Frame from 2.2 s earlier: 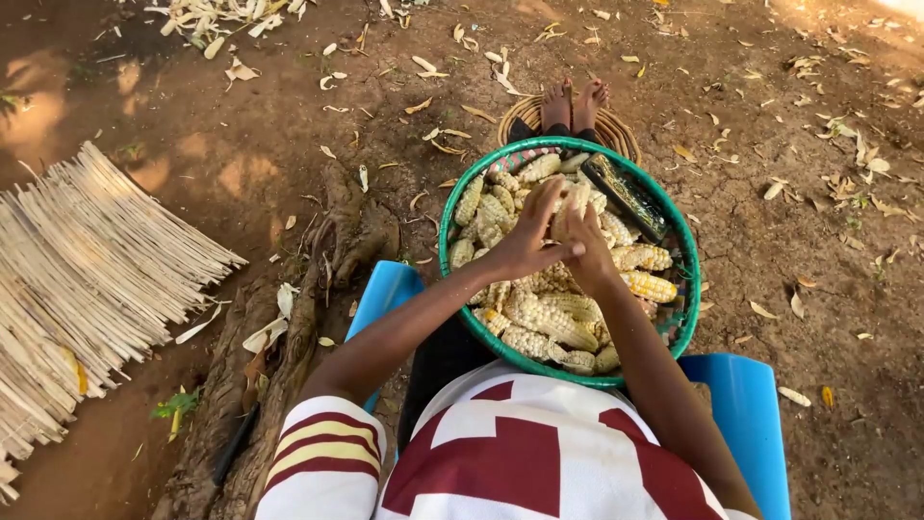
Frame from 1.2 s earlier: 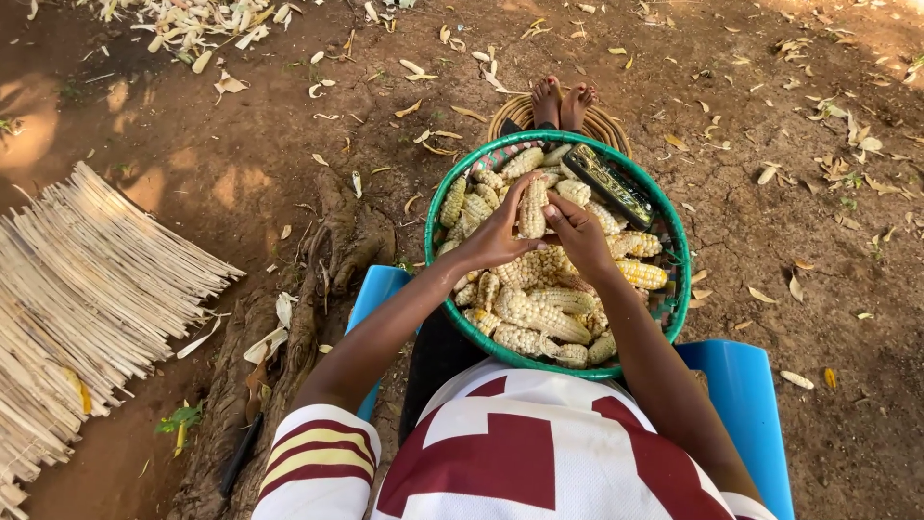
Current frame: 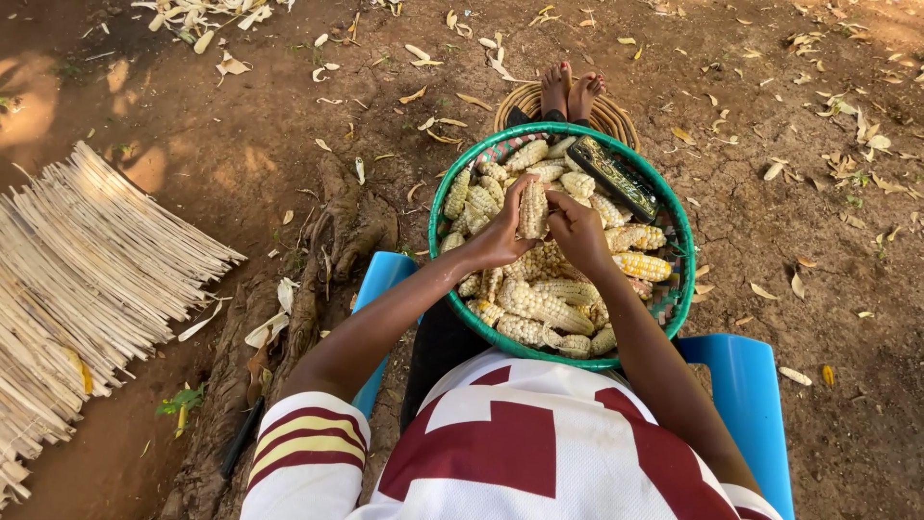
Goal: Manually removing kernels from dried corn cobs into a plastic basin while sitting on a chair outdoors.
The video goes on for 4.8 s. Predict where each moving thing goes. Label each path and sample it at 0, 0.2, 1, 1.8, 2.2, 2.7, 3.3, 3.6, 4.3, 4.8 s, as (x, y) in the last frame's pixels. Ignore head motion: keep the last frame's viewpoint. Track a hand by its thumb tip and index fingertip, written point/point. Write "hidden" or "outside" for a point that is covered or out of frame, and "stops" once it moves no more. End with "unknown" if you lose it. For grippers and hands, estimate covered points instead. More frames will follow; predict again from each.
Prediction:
pale dried corn cob: (533, 209) (531, 208) (528, 202) (547, 193) stops
left hand: (537, 236)/(534, 173) (540, 241)/(533, 173) (541, 234)/(518, 176) (530, 206)/(542, 176) (531, 210)/(546, 179) (530, 208)/(544, 177) (524, 207)/(543, 175) stops
right hand: (555, 214)/(543, 195) (542, 211)/(542, 190) (540, 202)/(536, 193) (550, 199)/(554, 207) (547, 207)/(550, 200) (544, 222)/(547, 196) (546, 205)/(550, 207) (548, 213)/(552, 207) (549, 204)/(551, 208) (549, 215)/(552, 201)

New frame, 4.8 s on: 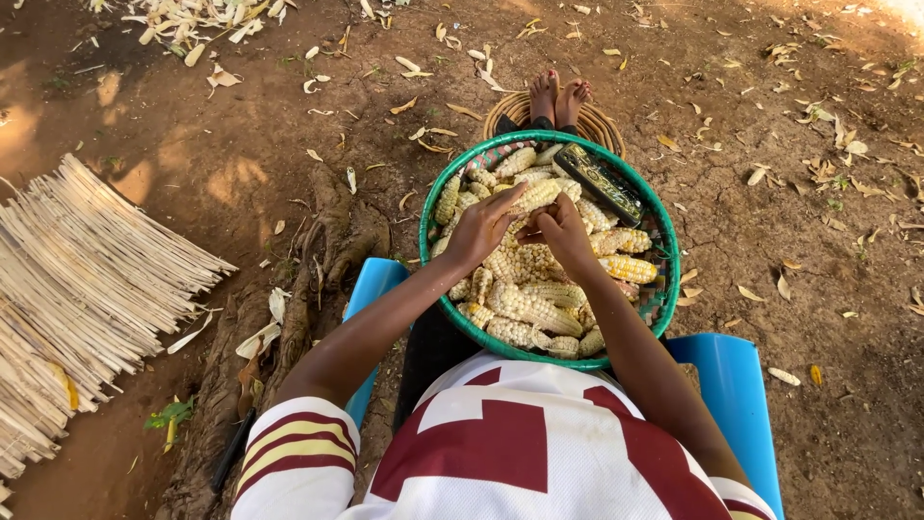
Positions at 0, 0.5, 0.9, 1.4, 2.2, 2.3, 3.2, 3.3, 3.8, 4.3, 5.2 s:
pale dried corn cob: (536, 196) (537, 197) (540, 198) (539, 193) (522, 214) stops
left hand: (509, 212)/(526, 180) (510, 217)/(527, 183) (510, 219)/(534, 188) (514, 214)/(531, 179) (534, 247)/(523, 180) (531, 243)/(526, 178) (518, 253)/(523, 195) (517, 248)/(521, 190) (523, 258)/(527, 198) (519, 242)/(524, 192) (523, 243)/(526, 199)
right hand: (538, 219)/(541, 205) (538, 200)/(543, 215) (539, 204)/(549, 218) (540, 197)/(536, 200) (527, 221)/(525, 207) (525, 224)/(524, 207) (525, 213)/(516, 207) (526, 213)/(516, 207) (526, 207)/(520, 223) (532, 209)/(517, 220) (538, 213)/(530, 202)

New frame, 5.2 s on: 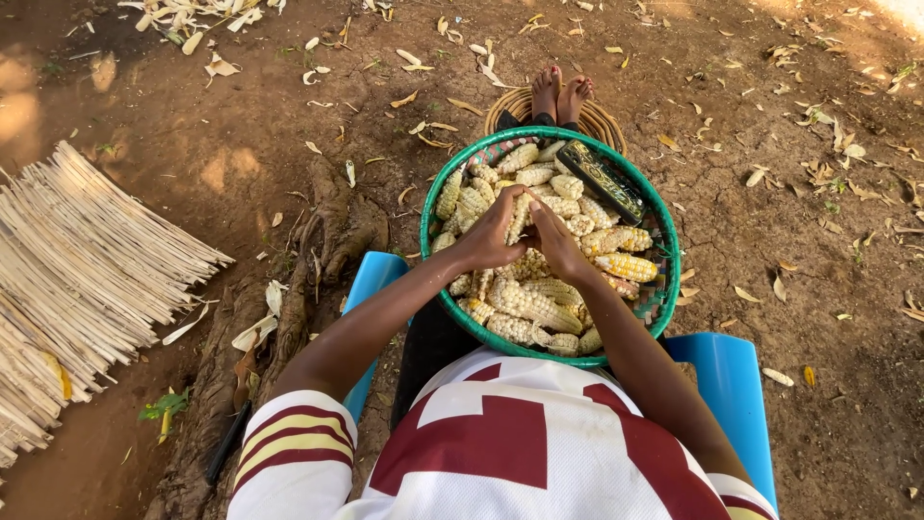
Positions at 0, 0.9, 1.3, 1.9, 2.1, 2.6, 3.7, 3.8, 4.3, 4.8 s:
left hand: (524, 240)/(528, 197) (520, 237)/(524, 185) (513, 236)/(519, 174) (507, 236)/(532, 178) stops
right hand: (539, 211)/(530, 200) (532, 208)/(521, 207) (528, 205)/(539, 186) (541, 195)/(541, 193) (572, 185)/(565, 185) (689, 190)/(654, 203) (541, 196)/(528, 206) (546, 195)/(529, 211) stops

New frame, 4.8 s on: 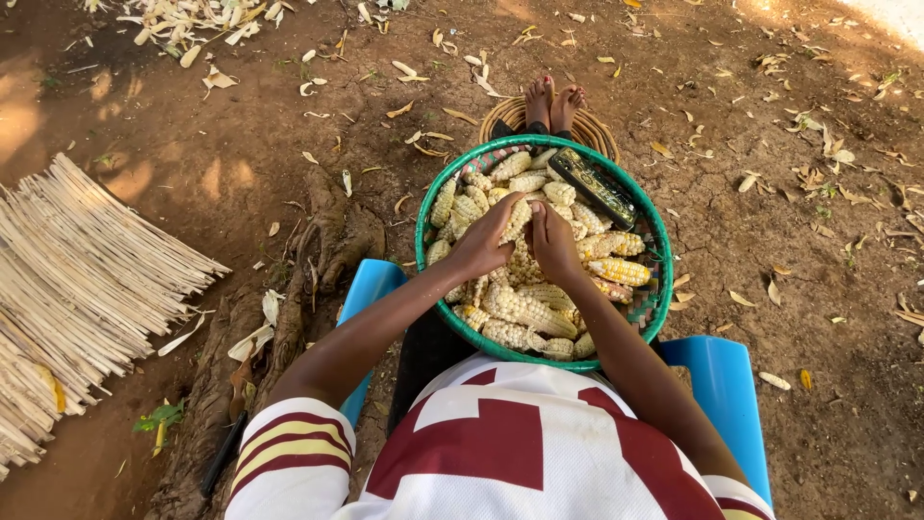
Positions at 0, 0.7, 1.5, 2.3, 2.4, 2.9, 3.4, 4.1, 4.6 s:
right hand: (542, 206)/(524, 217) (529, 203)/(512, 199) (541, 200)/(520, 218) (542, 203)/(524, 230) (535, 200)/(519, 226) (545, 206)/(525, 219) (533, 209)/(515, 224) (533, 208)/(516, 220) (534, 209)/(515, 202)

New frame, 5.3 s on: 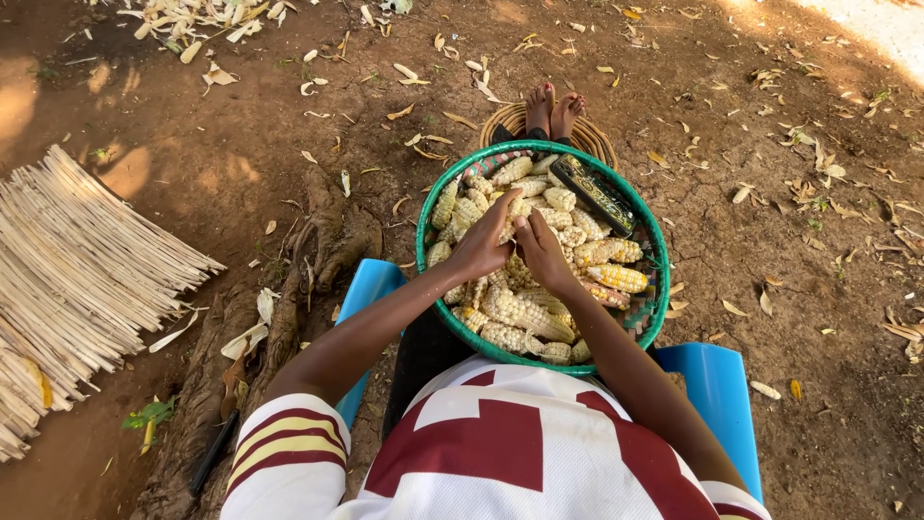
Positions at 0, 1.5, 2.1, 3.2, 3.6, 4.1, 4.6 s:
left hand: (511, 242)/(522, 186) (514, 247)/(507, 180) (524, 244)/(508, 194) (531, 246)/(511, 199) (525, 252)/(518, 202) (518, 254)/(516, 202) (528, 249)/(512, 199)
right hand: (527, 218)/(515, 210) (520, 220)/(523, 206) (528, 218)/(515, 235) (523, 215)/(513, 226) (536, 214)/(528, 223) (537, 209)/(524, 227) (529, 213)/(521, 234)

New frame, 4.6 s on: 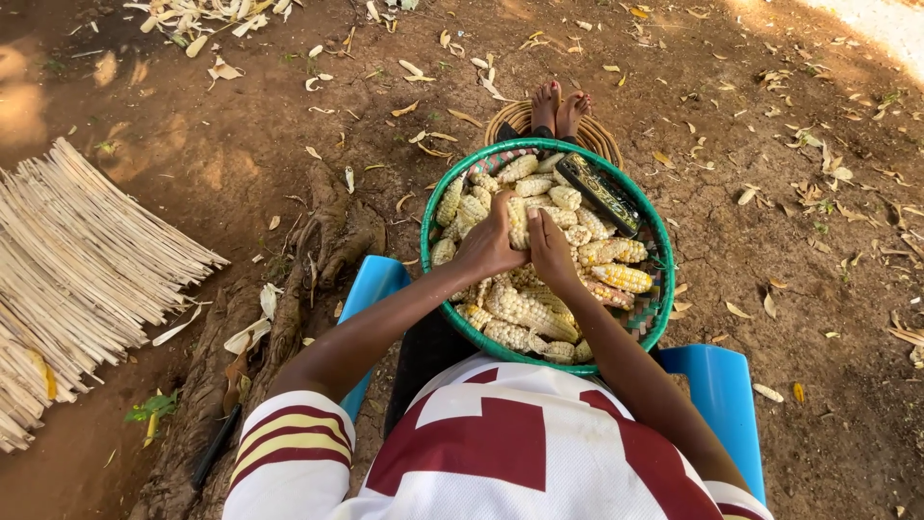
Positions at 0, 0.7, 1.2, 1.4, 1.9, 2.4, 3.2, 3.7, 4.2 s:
pale dried corn cob: (517, 222) (514, 217) (509, 210) (513, 215) (520, 222) (529, 236) (535, 239) (525, 231) (520, 227)
left hand: (533, 248)/(517, 197) (533, 242)/(512, 195) (535, 244)/(509, 188) (540, 251)/(514, 191) (536, 254)/(528, 189) (534, 264)/(533, 200) (534, 266)/(544, 203) (529, 249)/(531, 196) (529, 250)/(524, 192)
right hand: (534, 212)/(526, 233) (530, 209)/(526, 230) (549, 201)/(531, 222) (530, 210)/(527, 227) (530, 210)/(520, 217) (541, 208)/(524, 207) (555, 224)/(537, 231) (531, 214)/(518, 212) (531, 212)/(512, 212)

